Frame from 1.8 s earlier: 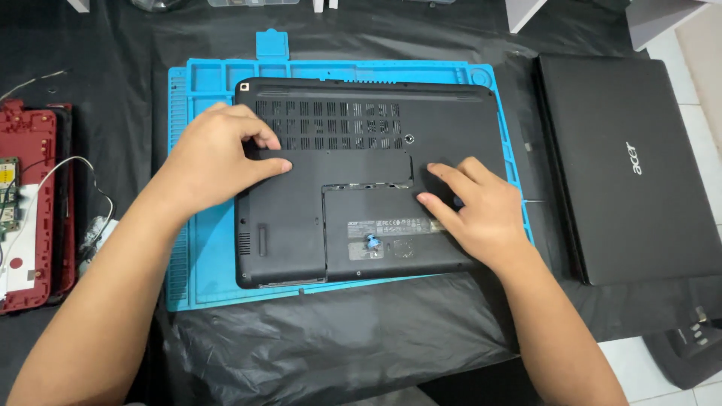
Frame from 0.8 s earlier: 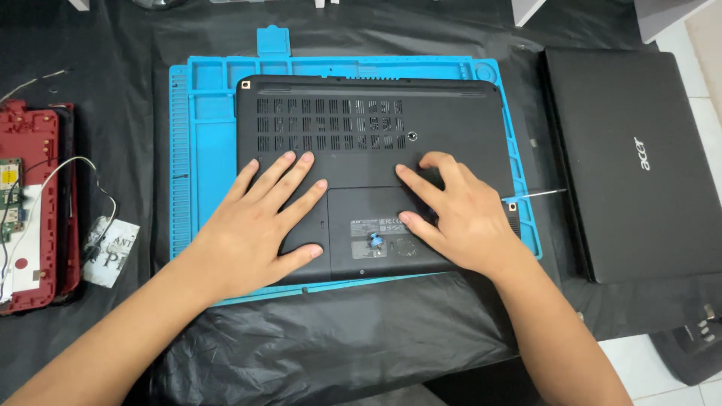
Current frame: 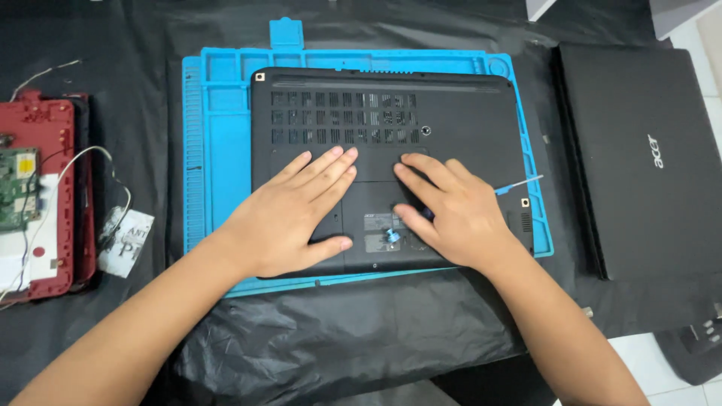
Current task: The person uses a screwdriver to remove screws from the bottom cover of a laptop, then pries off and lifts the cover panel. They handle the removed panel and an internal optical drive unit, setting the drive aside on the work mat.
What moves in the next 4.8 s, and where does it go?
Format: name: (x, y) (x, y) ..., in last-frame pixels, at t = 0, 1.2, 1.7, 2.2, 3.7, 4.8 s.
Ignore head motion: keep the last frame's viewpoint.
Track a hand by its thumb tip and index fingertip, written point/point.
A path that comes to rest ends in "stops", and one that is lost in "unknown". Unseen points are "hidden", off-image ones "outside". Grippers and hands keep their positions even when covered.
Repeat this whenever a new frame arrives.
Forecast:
black and blue screwdriver: (474, 200) (478, 211) (475, 213) (482, 212) (473, 218) (485, 226)
left hand: (346, 246)/(349, 171) (338, 287)/(329, 198) (330, 287)/(340, 210) (321, 279)/(340, 221) (389, 246)/(389, 230) (407, 264)/(408, 236)
right hand: (400, 211)/(401, 169) (406, 207)/(401, 175) (404, 208)/(398, 175) (404, 206)/(399, 173) (403, 241)/(409, 233) (417, 241)/(423, 241)

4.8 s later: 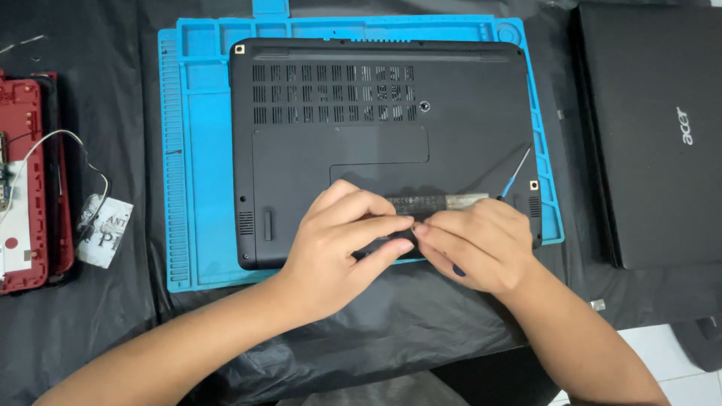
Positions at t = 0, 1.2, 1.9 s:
black and blue screwdriver: (493, 211) (587, 219) (557, 221)
left hand: (406, 252)/(408, 222) (400, 240)/(397, 233) (399, 245)/(397, 237)
right hand: (418, 226)/(423, 228) outside/(678, 201) outside/(655, 196)

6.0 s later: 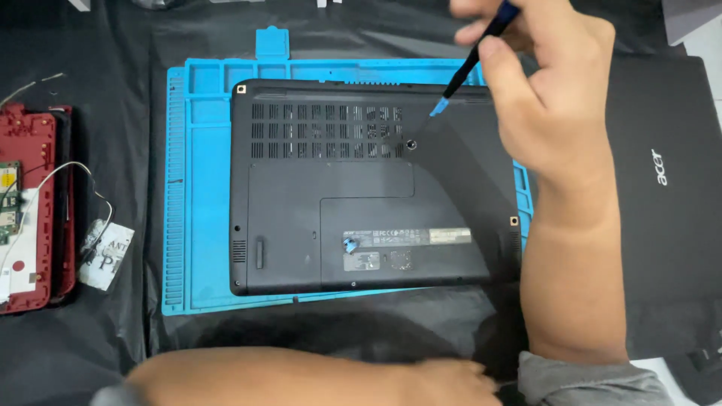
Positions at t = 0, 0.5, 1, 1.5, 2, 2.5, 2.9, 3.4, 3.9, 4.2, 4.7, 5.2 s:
black and blue screwdriver: (458, 81) (459, 62) (435, 63) (452, 85) (445, 78) (444, 86) (449, 77) (455, 75) (446, 78) (435, 74) (437, 85) (447, 76)
left hand: outside (447, 107)/(437, 85) (435, 93)/(434, 77) (448, 102)/(455, 97) (445, 98)/(454, 92) (454, 116)/(454, 90) (447, 101)/(459, 88) (455, 100)/(462, 92) (451, 100)/(460, 88) (434, 87)/(430, 73) (443, 107)/(430, 88) (456, 95)/(444, 65)
right hand: (489, 54)/(486, 16) (461, 44)/outside (451, 45)/outside (464, 37)/(446, 28) (463, 45)/(458, 24) (477, 61)/(468, 30) (457, 43)/(458, 23) (467, 53)/(453, 28) (454, 53)/(449, 38) (460, 54)/(466, 36) (442, 57)/(454, 22) (464, 43)/(466, 10)

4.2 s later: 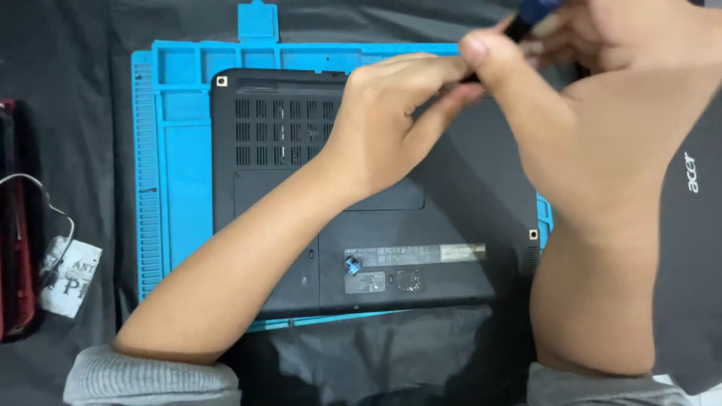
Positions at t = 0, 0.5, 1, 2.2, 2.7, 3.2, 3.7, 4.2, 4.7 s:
black and blue screwdriver: (477, 76) (479, 90) (495, 81) (481, 92) (501, 94) (489, 161) (475, 186) (488, 153) (516, 130)
small round blue screw magnet: (352, 265) (352, 265) (352, 265) (352, 265) (352, 265) (363, 256) (340, 214) stops
left hand: (472, 90)/(469, 74) (479, 113)/(466, 91) (499, 102)/(490, 66) (478, 109)/(471, 112) (448, 150)/(449, 99) (347, 277)/(367, 244) (341, 232)/(338, 208) stops
right hand: (513, 54)/(523, 32) (490, 57)/(516, 17) (523, 43)/(536, 1) (489, 46)/(481, 24) (521, 56)/(527, 46) (525, 117)/(535, 90) (533, 162)/(544, 143) (559, 112)/(572, 103) (615, 83)/(617, 84)

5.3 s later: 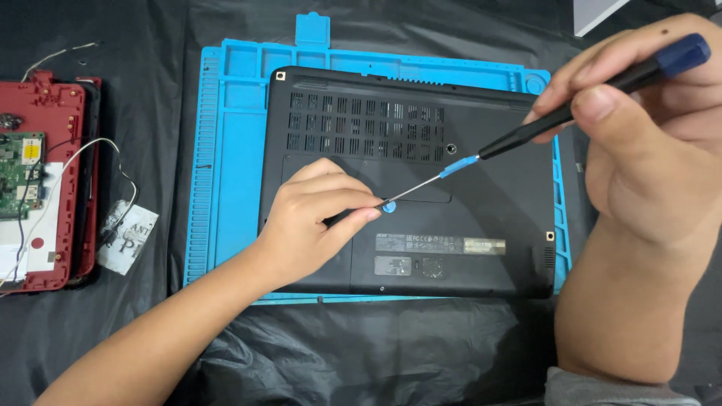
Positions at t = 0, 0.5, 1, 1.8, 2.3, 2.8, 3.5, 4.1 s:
black and blue screwdriver: (520, 136) (517, 140) (532, 123) (534, 122) (535, 120) (533, 119) (531, 109) (506, 117)
tiny black screw: (380, 205) (373, 197) (454, 171) (454, 169) (454, 168) (454, 169) (451, 172) (439, 172)
left hand: (375, 217)/(375, 205) (367, 209)/(372, 195) (387, 241)/(392, 199) (387, 242)/(392, 198) (386, 239)/(391, 197) (387, 239)/(391, 196) (328, 166)/(339, 152) (240, 102)/(261, 104)
right hand: (589, 98)/(603, 97) (582, 112)/(610, 85) (560, 93)/(587, 67) (553, 96)/(584, 38) (571, 77)/(602, 19) (560, 75)/(603, 12) (571, 58)/(575, 22) (538, 91)/(555, 57)

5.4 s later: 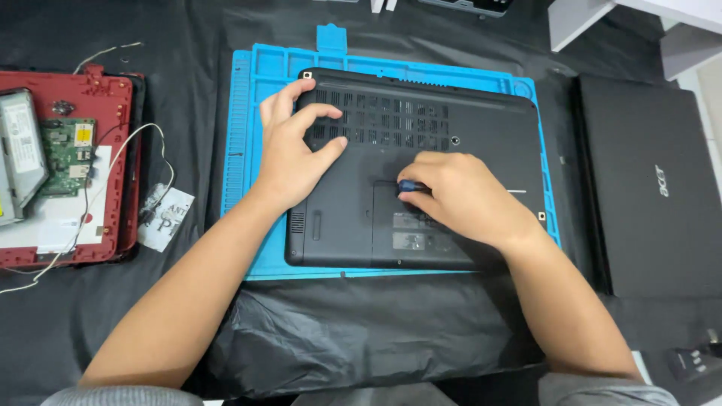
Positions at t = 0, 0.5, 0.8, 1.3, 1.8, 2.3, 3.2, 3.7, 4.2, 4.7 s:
black laptop with vented underside: (415, 174) (415, 174) (415, 174) (415, 174) (414, 171) (427, 194) outside outside hidden outside
black L-shaped cover panel: (352, 183) (352, 183) (352, 183) (352, 183) (352, 183) (368, 204) outside outside outside outside
black and blue screwdriver: (457, 188) (528, 157) (574, 111) (489, 60) (547, 149) (553, 154) outside outside outside outside
small round blue screw magnet: (400, 192) (481, 157) (522, 111) (433, 65) stops
left hand: (341, 148)/(336, 120) (340, 139)/(334, 119) (338, 131)/(333, 115) (336, 129)/(330, 112) (286, 83)/(286, 73) (327, 181)/(314, 132) outside outside unknown
right hand: (405, 201)/(405, 177) (486, 168)/(491, 151) (529, 116)/(538, 105) (461, 67)/(473, 62) (520, 139)/(549, 143) (523, 147)/(549, 138) outside outside outside outside

